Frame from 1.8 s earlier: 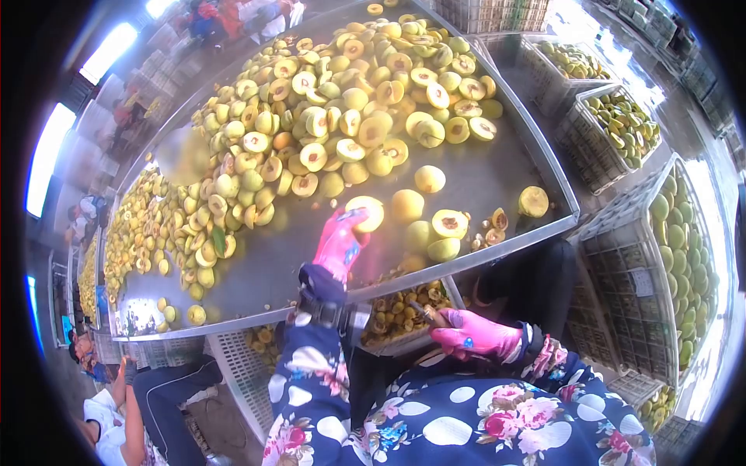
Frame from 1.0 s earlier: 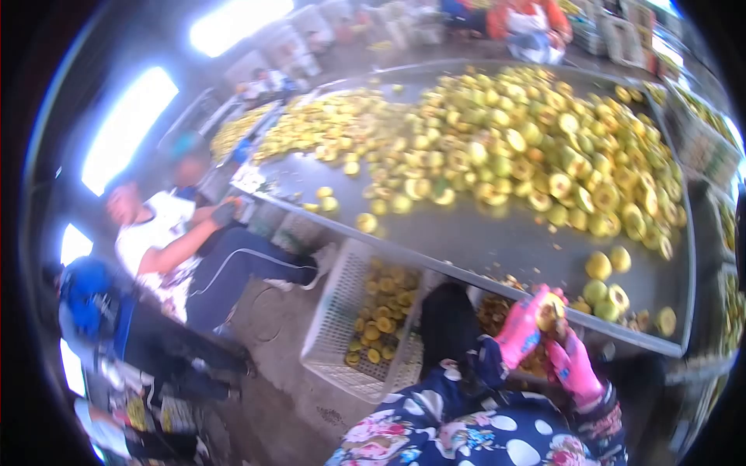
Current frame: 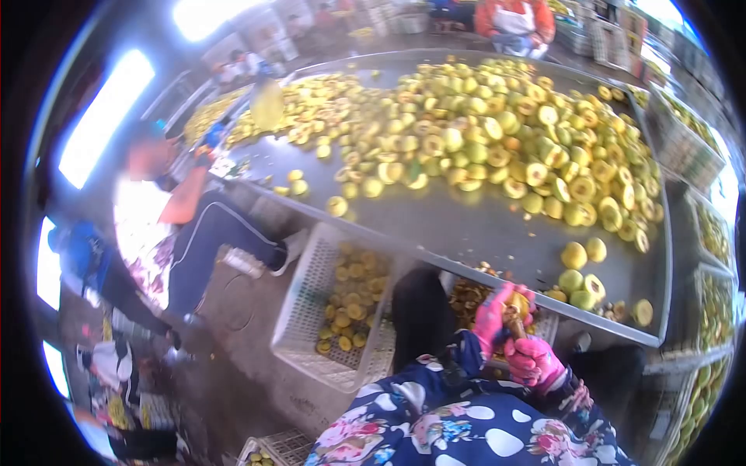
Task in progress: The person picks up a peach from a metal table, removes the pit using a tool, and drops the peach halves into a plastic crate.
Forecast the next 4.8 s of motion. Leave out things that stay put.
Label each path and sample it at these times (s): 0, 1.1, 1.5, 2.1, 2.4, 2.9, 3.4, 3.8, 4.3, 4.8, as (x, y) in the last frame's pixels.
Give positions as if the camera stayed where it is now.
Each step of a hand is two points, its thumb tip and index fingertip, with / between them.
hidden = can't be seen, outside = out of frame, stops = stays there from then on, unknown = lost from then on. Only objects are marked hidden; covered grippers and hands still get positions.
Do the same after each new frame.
pitting tool: (515, 326) (523, 342) (528, 315) (535, 331) (533, 330) (532, 327) (516, 331) (511, 334) (521, 325) (527, 349)
yellow peach half: hidden (471, 186) (490, 226) (511, 297) (510, 308) (508, 310) (514, 312) (513, 314) (517, 309) hidden
left hand: (508, 283)/(522, 289) (470, 181)/(474, 176) (493, 229)/(496, 209) (519, 306)/(521, 283) (518, 314)/(520, 297) (500, 294)/(516, 291) (507, 297)/(517, 293) (506, 298)/(516, 294) (504, 294)/(517, 290) (422, 242)/(407, 227)
right hand: (520, 343)/(512, 354) (525, 354)/(527, 352) (527, 335)/(526, 335) (534, 349)/(525, 353) (535, 350)/(521, 357) (533, 342)/(522, 350) (510, 348)/(517, 344) (506, 348)/(513, 345) (521, 340)/(511, 354) (518, 354)/(521, 361)

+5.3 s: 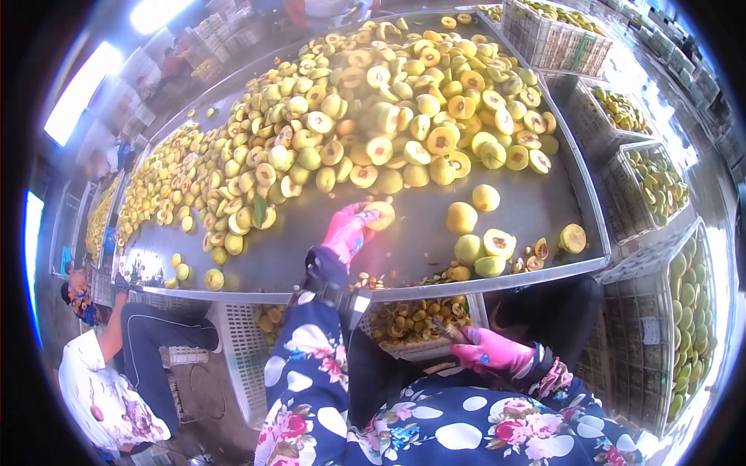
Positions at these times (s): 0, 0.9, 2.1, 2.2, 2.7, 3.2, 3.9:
pitting tool: (451, 332) (434, 318) (434, 333) (431, 336) (428, 349) (435, 355) (448, 348)
yellow peach half: (379, 216) (399, 306) (419, 322) (419, 322) (422, 331) (429, 341) hidden
left hand: (376, 211)/(371, 206) (368, 283)/(403, 275) (405, 303)/(418, 301) (409, 303)/(415, 301) (413, 310)/(423, 314) (426, 319)/(436, 328) (299, 301)/(287, 287)
right hand: (452, 348)/(459, 351) (436, 341)/(437, 325) (441, 351)/(450, 341) (437, 352)/(446, 342) (432, 365)/(455, 377) (440, 371)/(461, 378) (458, 363)/(463, 354)

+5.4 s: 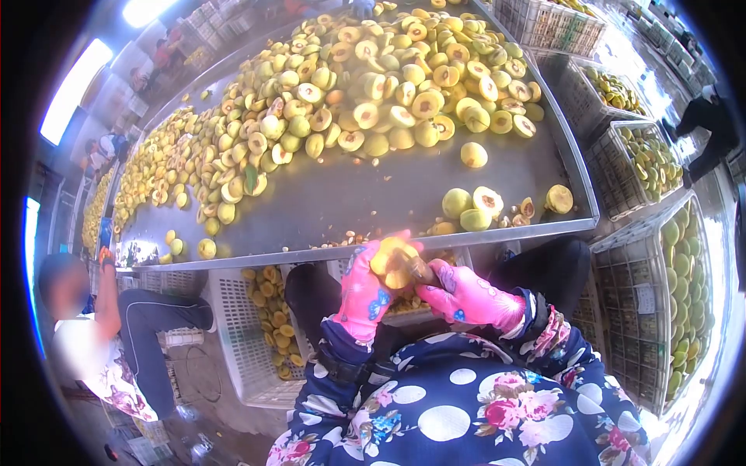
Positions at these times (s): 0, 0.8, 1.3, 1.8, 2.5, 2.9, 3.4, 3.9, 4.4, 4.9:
pitting tool: (421, 271) (422, 283) (417, 284) (413, 284) (413, 305) (433, 304) (464, 291) (454, 264) (450, 268) (441, 277)
yellow peach half: (393, 262) (400, 273) (396, 268) (404, 268) (356, 267) hidden hidden hidden hidden hidden
greenish peach half: (457, 203) (457, 203) (457, 203) (457, 203) (457, 203) (457, 203) (445, 195) (418, 248) (423, 257) (425, 264)
left hand: (370, 242)/(404, 234) (383, 250)/(411, 254) (372, 250)/(393, 243) (392, 251)/(395, 247) (332, 249)/(350, 242) (353, 230)/(348, 203) (453, 202)/(461, 177) (401, 221)/(428, 216) (405, 230)/(431, 223) (420, 240)/(437, 246)
right hand: (424, 296)/(428, 283) (428, 302)/(433, 292) (421, 298)/(430, 285) (421, 302)/(428, 291) (430, 324)/(432, 336) (437, 321)/(443, 313) (468, 308)/(467, 310) (457, 290)/(457, 280) (448, 289)/(455, 280) (448, 299)/(453, 289)

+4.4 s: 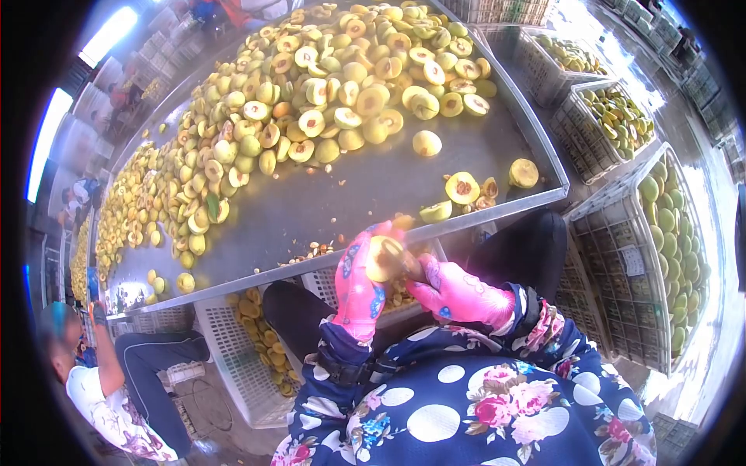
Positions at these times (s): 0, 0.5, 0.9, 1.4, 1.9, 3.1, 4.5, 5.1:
pitting tool: (411, 267) (407, 276) (405, 277) (394, 287) (388, 294) (363, 312) (361, 324) (363, 331)
greenish peach half: (384, 259) (388, 265) (386, 268) (381, 274) (374, 281) (360, 294) (365, 303) (374, 310)
left hand: (358, 236)/(384, 224) (376, 243)/(397, 245) (371, 251)/(384, 246) (369, 256)/(373, 257) (362, 264)/(365, 262) (336, 279)/(340, 276) (357, 290)/(364, 288) (368, 294)/(374, 296)
right hand: (412, 289)/(419, 278) (416, 298)/(422, 285) (413, 294)/(418, 289) (400, 305)/(410, 300) (393, 310)/(398, 303) (369, 325)/(362, 324) (371, 338)/(384, 345) (374, 347)/(386, 350)

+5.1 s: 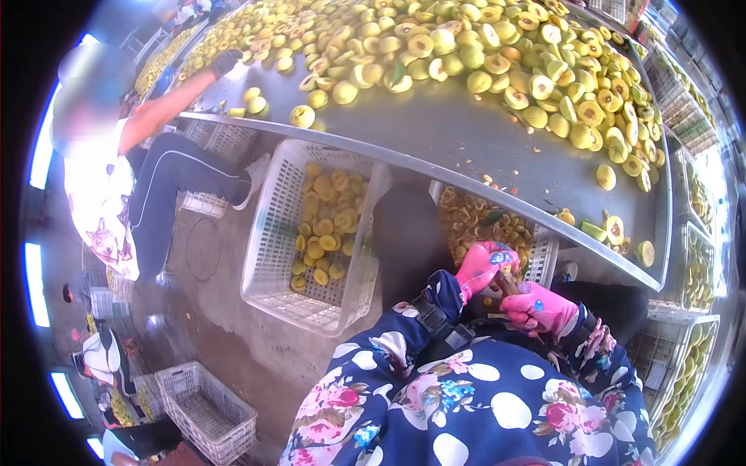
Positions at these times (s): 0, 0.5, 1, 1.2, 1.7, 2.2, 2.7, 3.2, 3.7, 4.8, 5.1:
pitting tool: (506, 283) (497, 282) (489, 281) (509, 267) (536, 288) (558, 290) (573, 288) (604, 306) (602, 306) (638, 276) (610, 272)
greenish peach half: (504, 271) (506, 264) (496, 260) (481, 241) (405, 223) hidden hidden hidden hidden hidden hidden
yellow peach half with red centre: (614, 230) (614, 230) (614, 230) (614, 230) (614, 230) (614, 230) (614, 230) (620, 236) (615, 202) (601, 250) (576, 255)
left hand: (514, 255)/(514, 260) (508, 252)/(511, 254) (498, 240)/(504, 240) (470, 219)/(487, 220) (390, 203)/(406, 191) (584, 179)/(581, 159) (603, 215)/(603, 204) (624, 249)/(628, 230) (625, 194)/(623, 189) (603, 235)/(613, 216) (573, 226)/(594, 234)
right hand: (506, 305)/(515, 314) (498, 301)/(510, 311) (489, 302)/(490, 309) (514, 291)/(520, 304) (525, 296)/(528, 308) (551, 301)/(549, 309) (567, 298)/(562, 305) (595, 324)/(590, 331) (593, 319)/(586, 323) (629, 292)/(620, 272) (601, 283)/(588, 271)

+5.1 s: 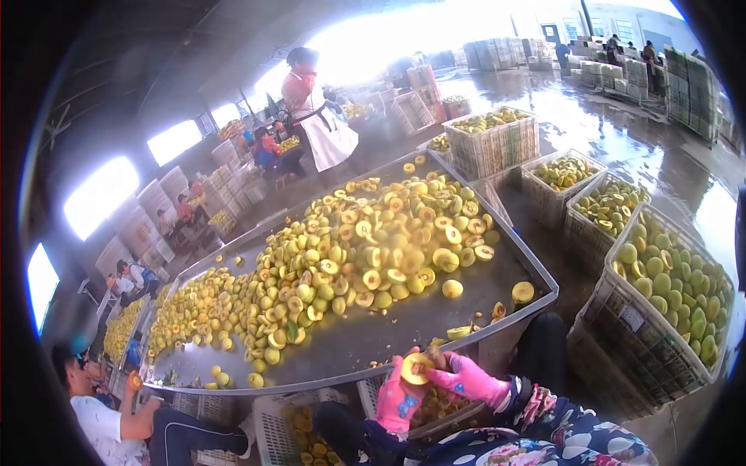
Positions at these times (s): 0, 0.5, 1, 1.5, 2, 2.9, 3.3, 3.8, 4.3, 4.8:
pitting tool: (438, 359) (436, 350) (424, 369) (421, 373) (426, 386) (414, 381) (444, 399) (480, 383) (492, 346) (437, 362)
yellow peach half with red centre: (416, 368) (388, 352) (395, 364) (405, 368) (414, 373) (417, 372) hidden hidden hidden hidden
greenish peach half: (459, 332) (459, 332) (459, 332) (459, 332) (459, 332) (459, 332) (459, 332) (472, 322) (460, 314) (408, 357)
left hand: (393, 360)/(416, 350) (359, 346)/(387, 335) (373, 353)/(394, 344) (387, 357)/(404, 347) (403, 361)/(414, 356) (402, 361)/(411, 357) (317, 380)/(308, 380) (474, 321)/(461, 325) (453, 307)/(457, 304) (387, 345)/(404, 336)
right hand: (427, 372)/(429, 370) (435, 359)/(430, 365) (422, 380)/(424, 382) (425, 388)/(430, 385) (432, 403)/(435, 398) (421, 393)/(422, 405) (448, 408)/(456, 404) (479, 390)/(483, 392) (489, 356)/(490, 359) (440, 373)/(442, 373)

